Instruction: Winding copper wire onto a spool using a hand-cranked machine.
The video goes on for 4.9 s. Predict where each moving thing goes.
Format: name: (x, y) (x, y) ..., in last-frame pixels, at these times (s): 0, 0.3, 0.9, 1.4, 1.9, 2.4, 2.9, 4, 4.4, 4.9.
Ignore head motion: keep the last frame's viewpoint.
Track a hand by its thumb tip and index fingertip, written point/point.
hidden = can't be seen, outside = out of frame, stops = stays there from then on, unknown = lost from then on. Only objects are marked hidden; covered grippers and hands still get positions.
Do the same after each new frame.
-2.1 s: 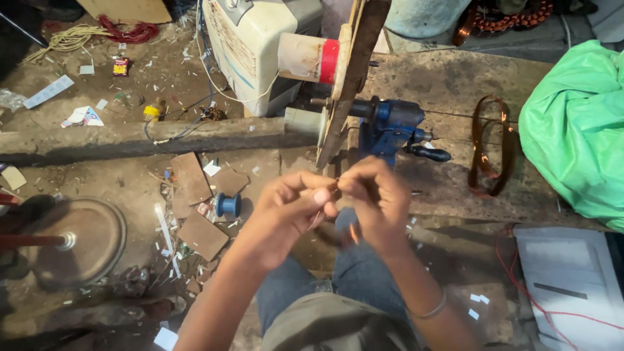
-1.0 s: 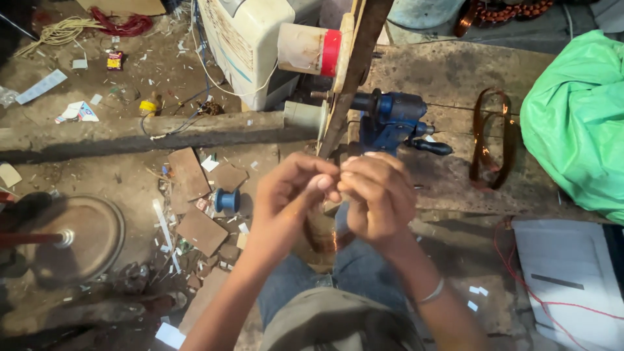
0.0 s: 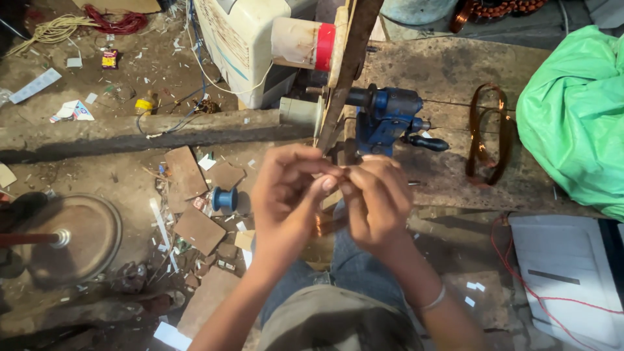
copper wire coil: (331, 207) (330, 203) (341, 211) (552, 98) (485, 137) stops
wooden winding arm with two spools: (333, 71) (333, 71) (333, 71) (333, 71) (340, 70) (337, 108) (336, 83) (338, 84) (333, 105) (339, 117)
blue winder crank with black handle: (429, 142) (429, 142) (429, 142) (429, 142) (429, 137) (412, 154) (426, 175) (469, 90) (435, 82) (420, 137)
left hand: (328, 180)/(312, 151) (327, 184)/(298, 156) (283, 179)/(290, 192) (308, 158)/(300, 121) (321, 72)/(272, 25) (298, 196)/(301, 207) (298, 208)/(299, 219) (298, 215)/(299, 216) (298, 215)/(300, 222) (298, 215)/(301, 227)
right hand: (343, 179)/(346, 169) (340, 190)/(335, 179) (369, 216)/(368, 216) (549, 174)/(544, 183) (415, 161)/(433, 144) (409, 163)/(413, 153) (423, 179)/(428, 173) (472, 78)/(481, 77) (423, 77)/(450, 50) (406, 133)/(414, 128)

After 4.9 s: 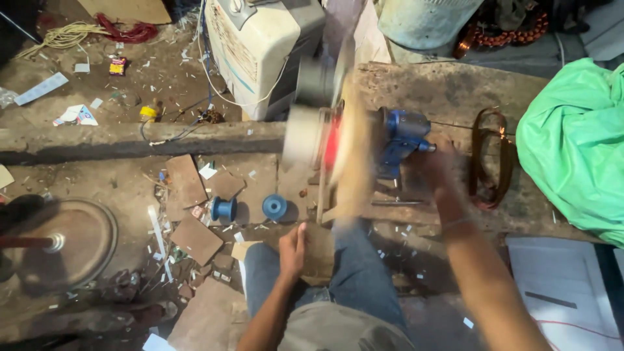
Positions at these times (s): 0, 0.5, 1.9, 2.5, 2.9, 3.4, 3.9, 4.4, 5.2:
wooden winding arm with two spools: (346, 132) (359, 77) (346, 125) (347, 105) (346, 120) (340, 136) (350, 113) (340, 113) (355, 124)
blue winder crank with black handle: (429, 156) (424, 190) (433, 111) (413, 185) (450, 196) (462, 102) (419, 163) (441, 204) (434, 116)
right hand: (412, 150)/(420, 147) (419, 199)/(426, 187) (427, 109)/(438, 91) (412, 188)/(419, 180) (454, 188)/(452, 170) (458, 93)/(465, 73) (409, 156)/(416, 148) (437, 204)/(439, 192) (431, 110)/(439, 87)

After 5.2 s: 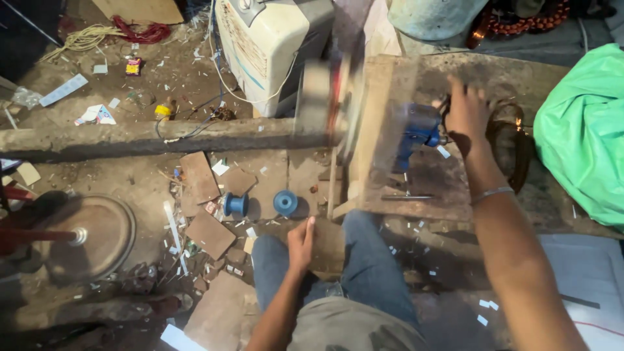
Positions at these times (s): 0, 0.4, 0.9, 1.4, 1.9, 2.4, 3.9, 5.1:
wooden winding arm with two spools: (366, 117) (350, 95) (359, 94) (361, 115) (361, 99) (351, 93) (358, 93) (353, 128)
blue winder crank with black handle: (446, 105) (425, 168) (482, 160) (456, 96) (428, 180) (488, 135) (480, 93) (500, 114)
right hand: (444, 101)/(452, 77) (420, 174)/(428, 164) (479, 153)/(484, 143) (451, 87)/(462, 71) (425, 183)/(429, 174) (484, 132)/(479, 122) (480, 87)/(477, 75) (482, 106)/(498, 77)

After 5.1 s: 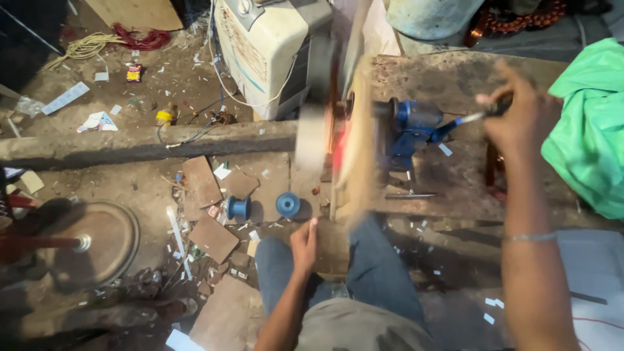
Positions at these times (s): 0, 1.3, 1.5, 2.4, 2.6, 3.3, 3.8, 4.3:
wooden winding arm with two spools: (353, 127) (356, 116) (353, 119) (353, 89) (350, 109) (362, 123) (363, 112) (367, 91)
blue winder crank with black handle: (497, 107) (489, 107) (459, 90) (484, 133) (475, 87) (437, 186) (477, 90) (424, 154)
right hand: (479, 100)/(494, 70) (479, 99)/(490, 81) (442, 95)/(475, 46) (483, 131)/(477, 123) (469, 88)/(467, 78) (433, 193)/(442, 186) (473, 91)/(475, 74) (418, 158)/(422, 150)

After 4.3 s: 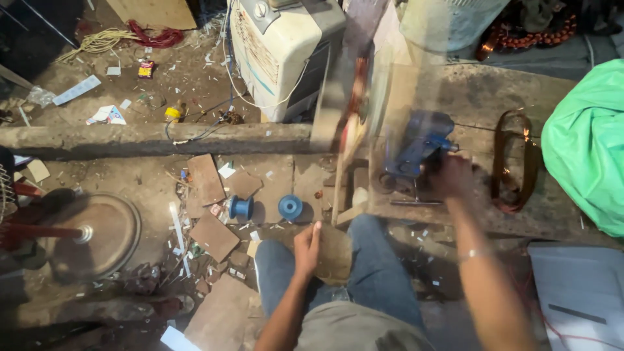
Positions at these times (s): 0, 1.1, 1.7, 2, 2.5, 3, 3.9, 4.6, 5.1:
wooden winding arm with two spools: (380, 98) (371, 104) (369, 97) (368, 83) (380, 92) (378, 103) (380, 95) stops
blue winder crank with black handle: (434, 164) (441, 156) (497, 172) (483, 96) (438, 164) (448, 164) hidden hidden hidden
left hand: (318, 225)/(315, 238) (318, 226)/(316, 239) (316, 228)/(313, 241) (318, 228)/(315, 244) (325, 215)/(322, 230) (319, 178)/(312, 157) (337, 90)/(341, 75) (322, 84)/(333, 58) (317, 87)/(327, 58)
right hand: (427, 167)/(432, 159) (432, 150)/(439, 133) (494, 172)/(486, 150) (463, 93)/(475, 84) (430, 160)/(450, 153) (445, 168)/(446, 152) (361, 80)/(345, 44) (348, 81)/(352, 76) (349, 70)/(350, 60)

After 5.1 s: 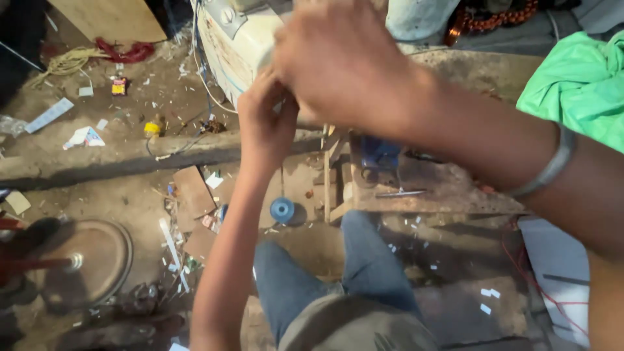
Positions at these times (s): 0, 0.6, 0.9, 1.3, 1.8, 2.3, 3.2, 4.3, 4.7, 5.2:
copper wire coil: (321, 111) (321, 111) (321, 111) (321, 111) (321, 111) (321, 111) (316, 106) (271, 173) (345, 229) (338, 227)
left hand: (288, 93)/(294, 62) (288, 95)/(291, 67) (346, 176)/(338, 159) (301, 64)/(290, 91) (311, 161)/(316, 155) (302, 116)/(310, 121) (350, 46)/(313, 57) (218, 129)/(233, 162) (328, 210)/(325, 214) (329, 231)/(329, 221)
right hand: (316, 74)/(316, 64) (325, 112)/(326, 101) (437, 265)/(431, 240) (402, 295)/(384, 295) (427, 75)/(444, 55) (387, 99)/(383, 99) (311, 147)/(295, 146) (306, 174)/(304, 168) (346, 212)/(342, 207) (354, 215)/(337, 206)

